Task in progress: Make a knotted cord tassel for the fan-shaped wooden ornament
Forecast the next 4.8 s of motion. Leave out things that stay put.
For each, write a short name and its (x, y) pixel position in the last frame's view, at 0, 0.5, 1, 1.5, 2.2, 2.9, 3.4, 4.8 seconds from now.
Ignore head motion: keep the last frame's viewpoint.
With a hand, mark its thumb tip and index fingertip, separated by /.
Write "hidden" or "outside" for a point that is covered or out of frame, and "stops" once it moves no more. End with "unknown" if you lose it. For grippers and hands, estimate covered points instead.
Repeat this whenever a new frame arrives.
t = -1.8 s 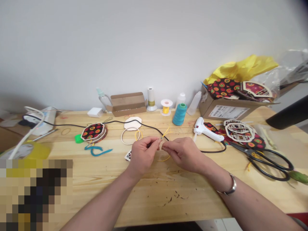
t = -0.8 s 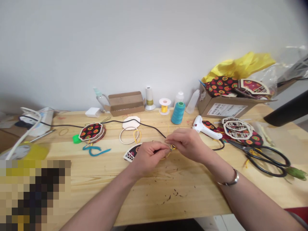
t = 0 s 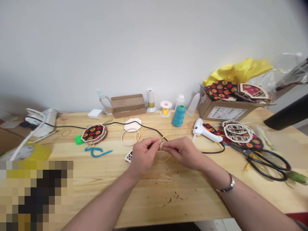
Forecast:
right hand: (166, 148)/(165, 155) (165, 149)/(169, 156) (165, 142)/(162, 147) (165, 142)/(164, 139) (165, 140)/(167, 144) (166, 140)/(169, 144) (163, 144)/(161, 145) (167, 143)/(167, 148)

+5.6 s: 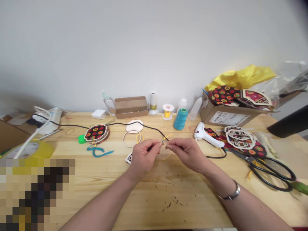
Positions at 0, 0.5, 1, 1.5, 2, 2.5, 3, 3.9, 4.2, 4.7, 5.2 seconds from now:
yellow cord loop: (164, 142) (162, 142) (163, 142) (173, 153) (168, 147) (165, 144) (164, 143) (168, 147) (166, 145) stops
left hand: (162, 144)/(163, 149) (161, 144)/(163, 148) (161, 145)/(163, 149) (170, 155)/(173, 159) (164, 147)/(167, 151) (161, 144)/(163, 148) (162, 145)/(165, 147) (164, 147)/(167, 151) (161, 146)/(164, 148) (161, 144)/(164, 146) (161, 143)/(163, 146)
right hand: (168, 146)/(167, 153) (167, 152)/(165, 157) (171, 153)/(167, 158) (175, 148)/(172, 152) (172, 146)/(171, 153) (168, 151)/(173, 160) (169, 152)/(169, 158) (171, 147)/(172, 155) (168, 150)/(175, 159) (166, 155)/(165, 159) (177, 142)/(175, 147)

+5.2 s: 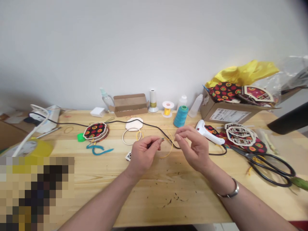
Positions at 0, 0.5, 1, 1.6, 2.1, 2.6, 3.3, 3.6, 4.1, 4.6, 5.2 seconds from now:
yellow cord loop: (165, 141) (166, 144) (167, 145) (162, 137) (158, 133) (162, 138) (179, 162) (168, 144) (163, 138) stops
left hand: (161, 140)/(163, 144) (164, 143)/(167, 146) (165, 144)/(168, 147) (160, 140)/(161, 143) (156, 135)/(156, 139) (158, 138)/(159, 142) (174, 162)/(178, 166) (165, 145)/(166, 151) (160, 139)/(160, 144) stops
right hand: (178, 139)/(175, 144) (166, 143)/(166, 142) (169, 141)/(168, 143) (164, 147)/(162, 139) (164, 152)/(164, 160) (168, 156)/(176, 166) (173, 143)/(174, 150) (169, 144)/(173, 151) (166, 153)/(171, 160) (167, 152)/(171, 160) (165, 156)/(170, 164)

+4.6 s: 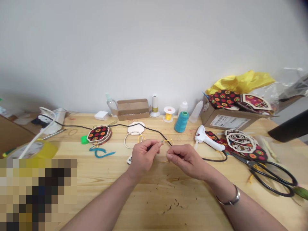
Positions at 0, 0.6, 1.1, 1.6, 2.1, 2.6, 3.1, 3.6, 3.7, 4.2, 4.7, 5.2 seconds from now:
yellow cord loop: (164, 142) (164, 142) (164, 142) (162, 139) (166, 145) (169, 149) (164, 140) (159, 137) (159, 137) (170, 153) (169, 148) (166, 145)
left hand: (162, 144)/(162, 148) (161, 144)/(162, 147) (161, 144)/(162, 148) (159, 140)/(159, 145) (163, 144)/(165, 147) (167, 149)/(168, 156) (162, 142)/(163, 146) (158, 139)/(160, 142) (158, 139)/(160, 142) (170, 153)/(170, 160) (166, 147)/(166, 155) (163, 144)/(163, 154)
right hand: (168, 156)/(172, 165) (166, 160)/(171, 168) (166, 163)/(174, 170) (166, 151)/(168, 162) (169, 144)/(166, 137) (170, 145)/(172, 149) (169, 146)/(169, 148) (164, 155)/(163, 159) (165, 154)/(163, 158) (172, 148)/(169, 152) (167, 150)/(169, 154) (167, 152)/(171, 157)

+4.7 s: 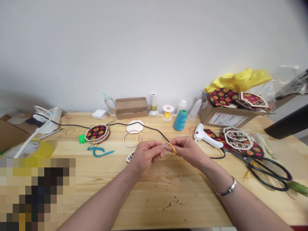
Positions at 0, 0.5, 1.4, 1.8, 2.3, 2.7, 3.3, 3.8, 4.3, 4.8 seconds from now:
yellow cord loop: (168, 146) (165, 143) (163, 139) (162, 138) (162, 138) (159, 136) (163, 141) (171, 151) (165, 143) (164, 142)
left hand: (165, 145)/(166, 153) (162, 142)/(162, 152) (161, 141)/(162, 148) (159, 140)/(160, 147) (158, 139)/(158, 146) (158, 137)/(158, 140) (162, 141)/(161, 149) (170, 151)/(169, 161) (161, 141)/(162, 150) (160, 140)/(162, 150)
right hand: (166, 148)/(168, 152) (166, 150)/(170, 154) (165, 167)/(167, 170) (163, 167)/(167, 172) (160, 168)/(165, 174) (164, 161)/(164, 166) (166, 152)/(165, 157) (169, 145)/(169, 148) (165, 148)/(170, 155) (163, 150)/(166, 155)

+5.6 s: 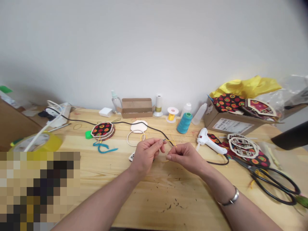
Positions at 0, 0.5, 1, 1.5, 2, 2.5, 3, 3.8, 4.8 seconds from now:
yellow cord loop: (167, 141) (166, 142) (167, 142) (167, 143) (168, 146) (171, 146) (173, 146) (167, 145) (165, 143)
left hand: (163, 140)/(165, 148) (163, 140)/(165, 148) (162, 140)/(164, 149) (163, 141)/(164, 149) (166, 144)/(167, 153) (169, 147)/(169, 157) (170, 146)/(172, 154) (165, 144)/(167, 151) (164, 144)/(164, 151)
right hand: (165, 156)/(170, 162) (165, 162)/(169, 167) (165, 166)/(169, 170) (177, 156)/(164, 150) (167, 147)/(165, 150) (171, 145)/(169, 146) (171, 145)/(171, 148) (168, 146)/(168, 152) (168, 153)/(164, 161)

